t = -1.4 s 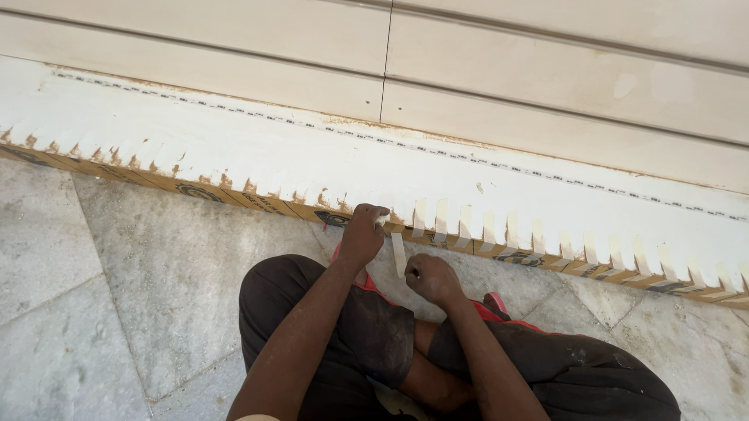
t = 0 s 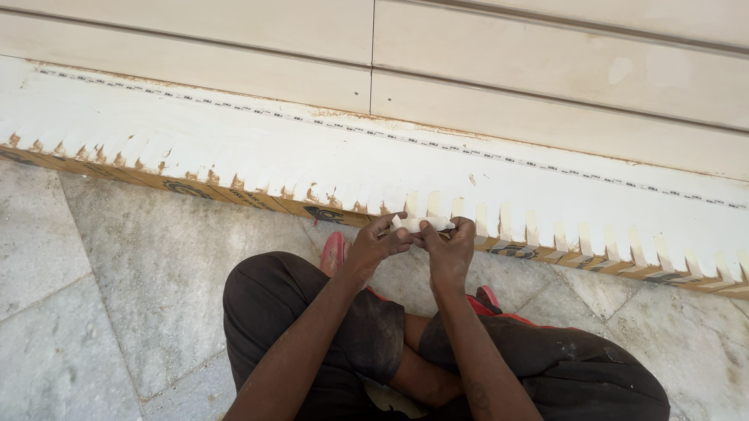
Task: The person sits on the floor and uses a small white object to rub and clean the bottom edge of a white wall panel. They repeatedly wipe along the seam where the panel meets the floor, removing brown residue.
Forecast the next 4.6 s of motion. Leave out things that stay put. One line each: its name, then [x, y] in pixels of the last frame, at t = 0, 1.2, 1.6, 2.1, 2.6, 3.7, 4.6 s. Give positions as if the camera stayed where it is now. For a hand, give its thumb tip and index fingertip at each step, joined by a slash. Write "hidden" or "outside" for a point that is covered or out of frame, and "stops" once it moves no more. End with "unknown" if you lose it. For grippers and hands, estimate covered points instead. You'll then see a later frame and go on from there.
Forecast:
small ball of white masking tape: [400, 223] [401, 231] [407, 232] [412, 238] [403, 240] [409, 243] [390, 247]
strip of masking tape: [431, 222] [418, 233] [426, 229] [435, 223] [419, 248] hidden hidden
left hand: [403, 230]/[404, 217] [403, 233]/[403, 218] [409, 236]/[403, 220] [405, 239]/[408, 225] [392, 233]/[397, 234] [407, 241]/[411, 235] [381, 232]/[393, 238]
right hand: [425, 222]/[445, 220] [429, 232]/[456, 228] [433, 232]/[402, 242] [426, 232]/[422, 231] [406, 243]/[413, 238] [421, 235]/[420, 233] [414, 230]/[412, 231]

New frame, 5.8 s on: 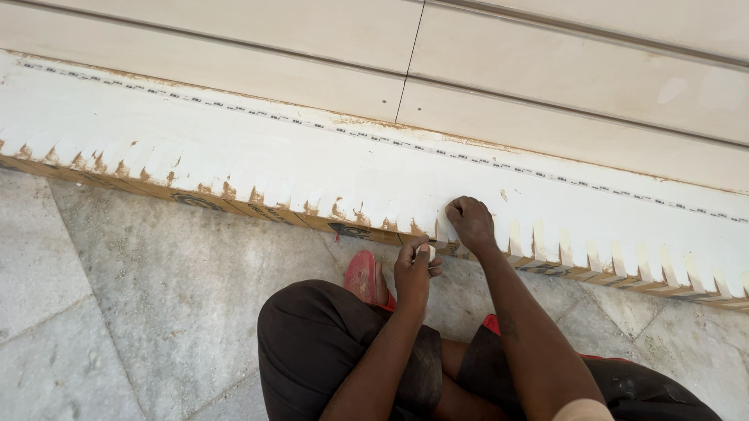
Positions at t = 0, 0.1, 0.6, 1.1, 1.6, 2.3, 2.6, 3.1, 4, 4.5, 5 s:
small ball of white masking tape: [426, 251] [426, 250] [425, 250] [397, 246] [407, 246] [432, 251] [437, 256] [443, 255] [436, 256] [445, 263] [442, 264]
strip of masking tape: [442, 226] [442, 226] [445, 228] [429, 260] [442, 260] [453, 247] [457, 246] [468, 243] [449, 254] [453, 255] hidden
left hand: [426, 247]/[429, 238] [428, 248]/[427, 238] [423, 246]/[426, 236] [394, 243]/[397, 232] [393, 239]/[405, 231] [440, 251]/[430, 240] [441, 258]/[438, 241] [443, 255]/[448, 243] [426, 246]/[432, 251] [442, 254]/[449, 252] [437, 258]/[435, 243]
right hand: [448, 208]/[453, 211] [454, 207]/[454, 209] [447, 217]/[446, 214] [436, 284]/[431, 282] [454, 255]/[459, 251] [446, 254]/[464, 238] [450, 254]/[468, 237] [457, 246]/[473, 235] [433, 261]/[446, 248] [457, 249]/[454, 247] [442, 255]/[443, 249]

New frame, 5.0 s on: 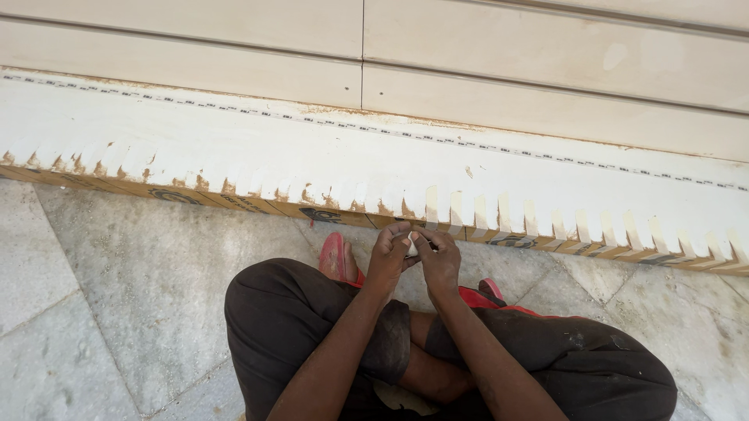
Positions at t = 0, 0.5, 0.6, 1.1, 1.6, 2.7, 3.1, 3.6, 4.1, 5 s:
small ball of white masking tape: [412, 244] [405, 242] [408, 236] [405, 233] [406, 246] [416, 249] [414, 247] [412, 243] [397, 238] [396, 232]
strip of masking tape: [431, 207] [431, 207] [431, 207] [431, 207] [431, 207] [431, 207] [431, 207] [431, 210] [423, 286] [428, 233]
left hand: [407, 239]/[406, 225] [403, 241]/[408, 225] [403, 239]/[411, 229] [402, 231]/[411, 223] [405, 239]/[412, 238] [426, 251]/[423, 232] [420, 247]/[419, 230] [418, 242]/[418, 232] [399, 237]/[399, 225] [392, 228]/[403, 232]
right hand: [412, 236]/[414, 230] [411, 239]/[413, 237] [411, 237]/[415, 235] [413, 235]/[407, 225] [437, 196]/[437, 189] [438, 188]/[446, 190] [433, 189]/[436, 187] [445, 197]/[442, 198] [427, 278]/[425, 280] [458, 229]/[449, 229]

